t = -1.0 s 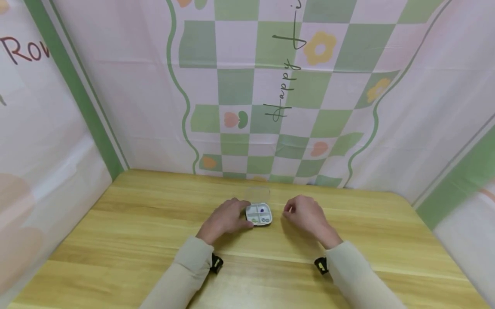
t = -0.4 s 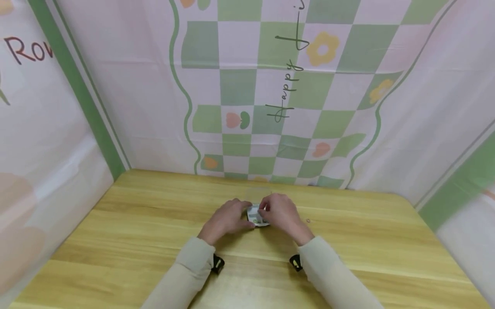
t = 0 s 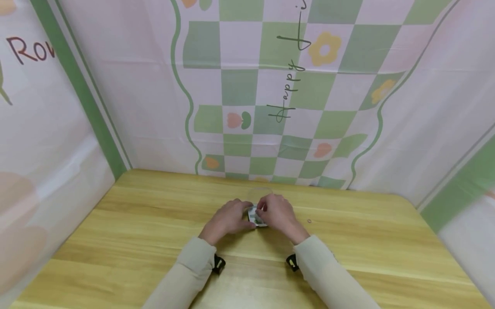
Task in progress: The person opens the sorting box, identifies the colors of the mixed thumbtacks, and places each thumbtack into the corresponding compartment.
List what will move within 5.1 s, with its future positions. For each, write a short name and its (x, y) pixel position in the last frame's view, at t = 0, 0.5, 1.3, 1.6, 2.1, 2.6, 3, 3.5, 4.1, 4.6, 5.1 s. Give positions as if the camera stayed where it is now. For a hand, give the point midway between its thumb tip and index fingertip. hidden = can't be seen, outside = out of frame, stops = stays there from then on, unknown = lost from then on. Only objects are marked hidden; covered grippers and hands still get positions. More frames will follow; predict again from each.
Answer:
small thumbtack: (309, 221) hidden hidden hidden (310, 220) (292, 213) (272, 208) (266, 207) hidden hidden hidden
right hand: (267, 211) (279, 210) (310, 214) (317, 218) (319, 221) (303, 214) (283, 210) (278, 208) (281, 194) (274, 186) (273, 191)

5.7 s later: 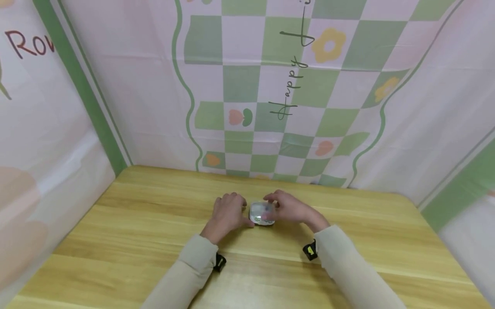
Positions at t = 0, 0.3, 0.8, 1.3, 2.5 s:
right hand: (273, 208) (272, 213) (272, 218) stops

